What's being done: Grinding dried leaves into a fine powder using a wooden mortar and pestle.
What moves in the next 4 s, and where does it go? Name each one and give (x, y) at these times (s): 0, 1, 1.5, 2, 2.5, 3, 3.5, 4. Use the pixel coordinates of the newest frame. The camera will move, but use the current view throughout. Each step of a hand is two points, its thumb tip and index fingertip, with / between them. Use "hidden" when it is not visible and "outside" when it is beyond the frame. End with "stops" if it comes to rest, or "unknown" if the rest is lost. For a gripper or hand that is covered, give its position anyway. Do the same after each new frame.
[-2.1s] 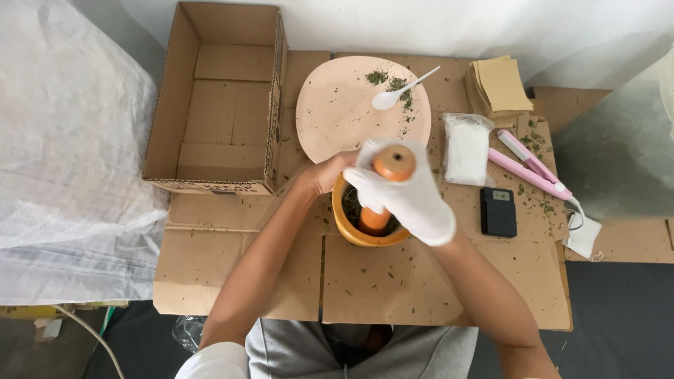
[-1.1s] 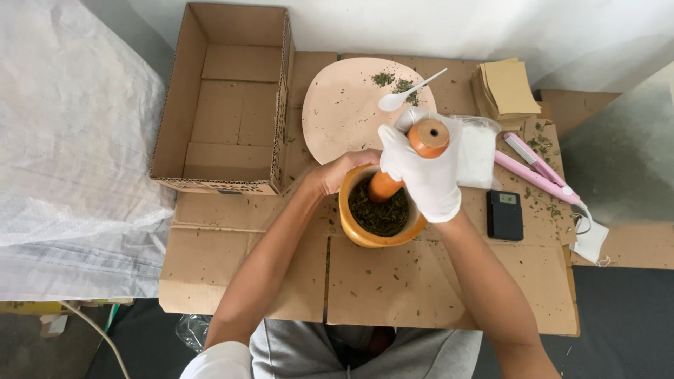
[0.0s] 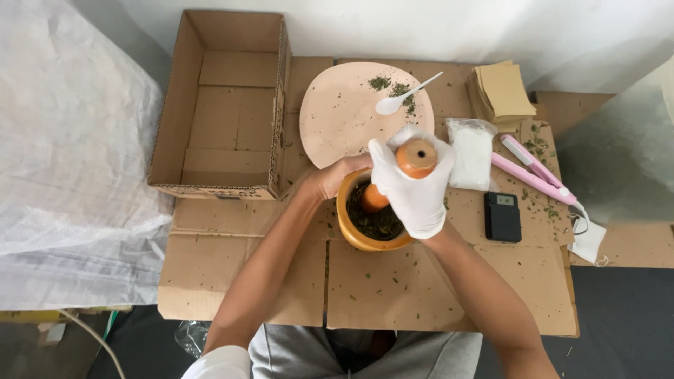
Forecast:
wooden pestle: (390, 183) (402, 182) (385, 196) (413, 184) (400, 192) (406, 187) (407, 184) (400, 179)
left hand: (384, 164)/(402, 163) (386, 159)/(409, 160) (379, 163)/(393, 168) (395, 162)/(419, 171) (387, 159)/(405, 161) (392, 166)/(410, 166) (393, 158)/(411, 160) (387, 168)/(402, 166)
right hand: (377, 137)/(390, 159) (396, 135)/(406, 148) (362, 164)/(376, 180) (401, 168)/(422, 158) (380, 151)/(400, 175) (370, 155)/(392, 175) (395, 150)/(402, 170) (385, 137)/(398, 155)

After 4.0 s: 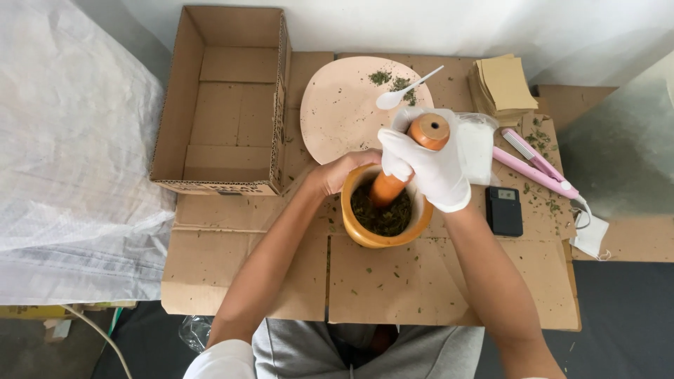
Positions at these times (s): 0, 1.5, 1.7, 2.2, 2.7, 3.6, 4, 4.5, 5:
wooden pestle: (399, 172) (401, 180) (396, 170) (399, 171) (410, 182) (394, 180) (394, 187) (391, 181) (407, 177)
right hand: (384, 130)/(397, 148) (375, 150)/(398, 164) (365, 120)/(387, 131) (408, 123)/(425, 136) (408, 123)/(421, 145) (381, 127)/(390, 151) (351, 164)/(372, 173) (361, 148)/(376, 154) (399, 156)/(414, 173)

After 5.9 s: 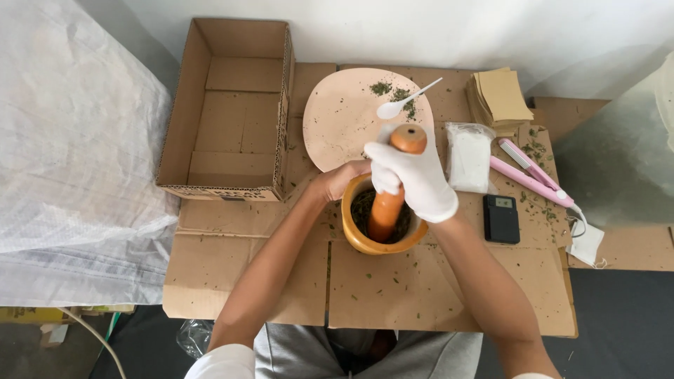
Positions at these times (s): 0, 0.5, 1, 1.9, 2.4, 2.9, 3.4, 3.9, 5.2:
wooden pestle: (392, 193) (390, 191) (394, 184) (396, 183) (390, 187) (395, 180) (394, 177) (403, 185) (396, 174)
right hand: (377, 142)/(395, 169) (371, 157)/(386, 173) (385, 162)/(378, 167) (384, 139)/(388, 164) (379, 141)/(397, 163) (377, 143)/(388, 157) (364, 145)/(383, 158) (398, 126)/(412, 145) (373, 119)/(390, 152)

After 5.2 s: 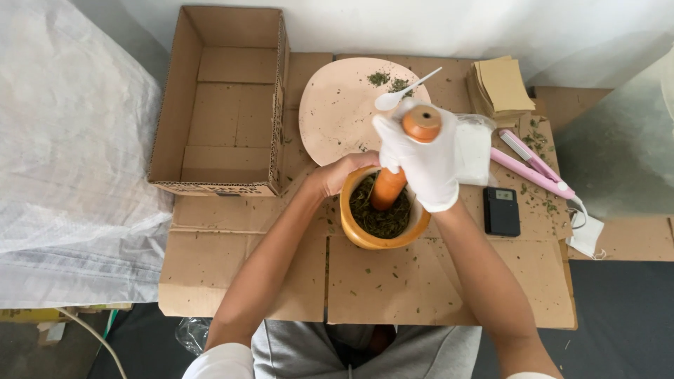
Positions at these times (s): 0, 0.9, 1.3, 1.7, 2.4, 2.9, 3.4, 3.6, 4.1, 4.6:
wooden pestle: (397, 171) (393, 176) (413, 172) (399, 175) (391, 181) (421, 181) (397, 175) (394, 181) (405, 181) (398, 174)
right hand: (372, 113)/(390, 147) (395, 122)/(404, 141) (400, 146)/(419, 151) (398, 132)/(410, 133) (377, 127)/(391, 133) (412, 122)/(424, 133) (384, 105)/(403, 123) (382, 110)/(403, 125) (380, 138)/(403, 150) (365, 142)/(386, 154)

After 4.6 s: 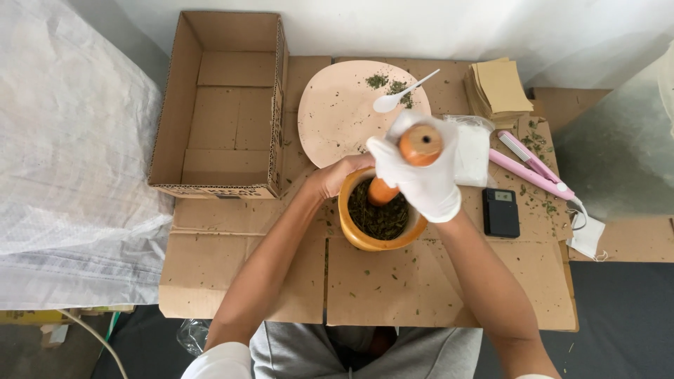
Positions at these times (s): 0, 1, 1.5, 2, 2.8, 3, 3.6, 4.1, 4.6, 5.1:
wooden pestle: (395, 175) (400, 188) (384, 189) (404, 174) (386, 187) (390, 181) (389, 176) (388, 185) (379, 182) (392, 177)
left hand: (386, 162)/(403, 159) (387, 163)/(403, 161) (379, 161)/(396, 166) (382, 162)/(401, 167) (379, 160)/(396, 159) (385, 160)/(401, 161) (384, 157)/(400, 159) (386, 155)/(401, 150) (378, 164)/(393, 169) (381, 161)/(397, 166)
right hand: (362, 143)/(383, 155) (392, 145)/(405, 159) (354, 156)/(379, 165) (380, 129)/(399, 139) (371, 129)/(381, 139) (361, 133)/(379, 139) (393, 114)/(405, 132) (368, 129)/(387, 144) (339, 161)/(362, 169) (367, 145)/(388, 159)

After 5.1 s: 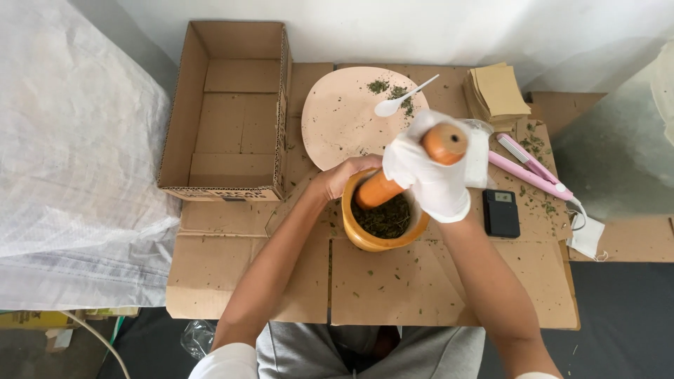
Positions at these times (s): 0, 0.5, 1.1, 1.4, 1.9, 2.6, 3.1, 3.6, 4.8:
wooden pestle: (395, 177) (394, 180) (395, 190) (393, 187) (395, 175) (384, 183) (395, 180) (387, 177) (380, 189)
right hand: (371, 147)/(391, 160) (370, 132)/(389, 146) (371, 139)/(390, 154) (367, 143)/(386, 153) (378, 145)/(389, 164) (370, 133)/(377, 148) (385, 133)/(397, 161) (345, 147)/(371, 165) (343, 162)/(364, 174)

